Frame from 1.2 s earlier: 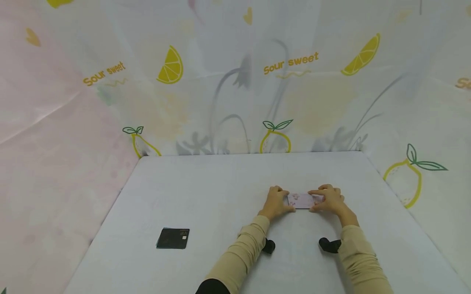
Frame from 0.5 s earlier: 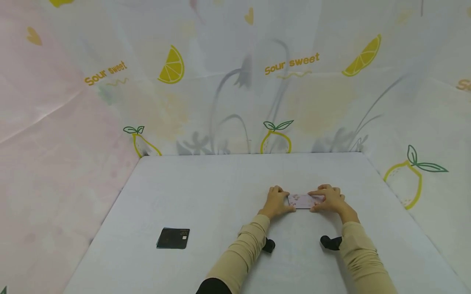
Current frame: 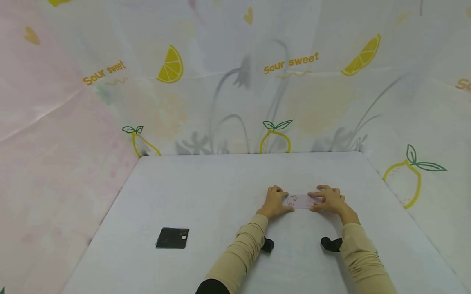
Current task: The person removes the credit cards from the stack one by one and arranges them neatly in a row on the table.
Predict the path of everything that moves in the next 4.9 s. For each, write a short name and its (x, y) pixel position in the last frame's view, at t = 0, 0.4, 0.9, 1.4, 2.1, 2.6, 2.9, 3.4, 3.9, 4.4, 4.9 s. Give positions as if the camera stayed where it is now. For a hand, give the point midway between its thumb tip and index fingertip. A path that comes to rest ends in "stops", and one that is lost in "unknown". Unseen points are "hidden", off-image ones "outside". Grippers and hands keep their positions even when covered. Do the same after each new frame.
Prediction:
left hand: (288, 202) (288, 202) (287, 202) (289, 205) (290, 205) (290, 204) (290, 204) (286, 201) (272, 203) (265, 205) (253, 208)
right hand: (306, 202) (307, 202) (308, 202) (311, 201) (309, 200) (310, 200) (304, 199) (297, 199) (288, 201) (282, 205) (275, 209)

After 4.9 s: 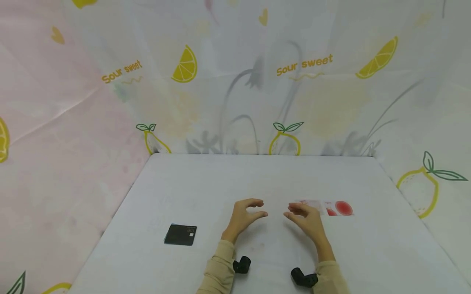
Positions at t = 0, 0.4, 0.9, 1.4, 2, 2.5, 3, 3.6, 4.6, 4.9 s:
left hand: (261, 209) (255, 214) (246, 221) (235, 224) (214, 223) (202, 224) (188, 226) (170, 227) (167, 231) (168, 232)
right hand: (284, 211) (278, 215) (267, 222) (254, 225) (237, 227) (224, 228) (207, 226) (195, 226) (184, 232) (183, 233)

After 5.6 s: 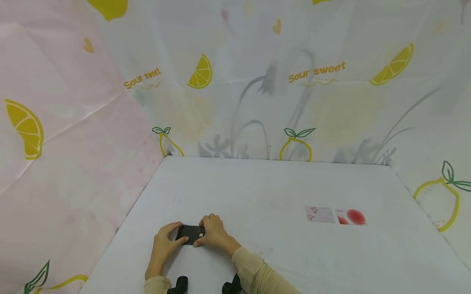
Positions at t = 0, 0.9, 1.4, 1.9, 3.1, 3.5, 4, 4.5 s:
black credit card: (191, 234) (189, 234) (190, 231) (194, 230) (216, 221) (222, 219) (230, 215) (240, 209)
left hand: (180, 231) (178, 231) (179, 233) (185, 231) (203, 224) (210, 222) (218, 217) (228, 211)
right hand: (193, 237) (190, 235) (192, 232) (199, 230) (220, 221) (227, 219) (235, 217) (245, 211)

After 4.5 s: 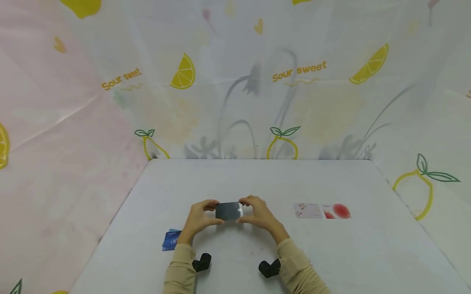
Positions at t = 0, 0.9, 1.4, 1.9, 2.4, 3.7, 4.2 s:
black credit card: (229, 211) (242, 203) (250, 201) (257, 199) (264, 198) (277, 205) (279, 206)
left hand: (217, 213) (230, 204) (238, 201) (246, 199) (254, 199) (267, 205) (269, 206)
right hand: (234, 212) (246, 204) (253, 202) (261, 201) (268, 200) (282, 205) (284, 207)

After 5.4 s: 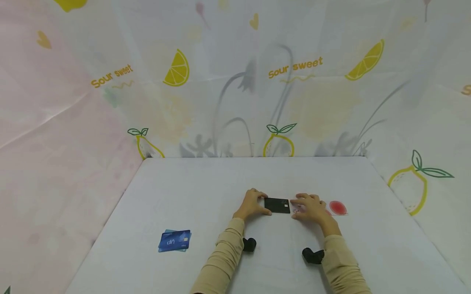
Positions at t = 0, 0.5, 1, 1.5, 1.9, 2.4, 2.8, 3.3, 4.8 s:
left hand: (266, 206) (266, 206) (268, 206) (266, 205) (266, 206) (266, 206) (266, 206) (265, 205) (249, 208)
right hand: (288, 209) (288, 208) (286, 207) (285, 206) (285, 206) (285, 206) (286, 206) (285, 206) (269, 205)

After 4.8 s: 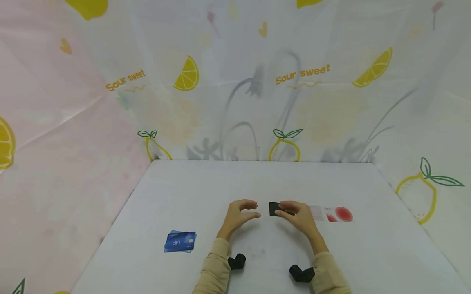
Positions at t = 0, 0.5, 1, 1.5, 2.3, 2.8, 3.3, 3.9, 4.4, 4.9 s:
left hand: (255, 210) (245, 214) (230, 218) (218, 219) (200, 221) (185, 224) (174, 227) (161, 233) (156, 236) (160, 238)
right hand: (275, 209) (263, 213) (253, 216) (242, 217) (222, 221) (210, 225) (200, 225) (187, 227) (183, 230) (178, 236)

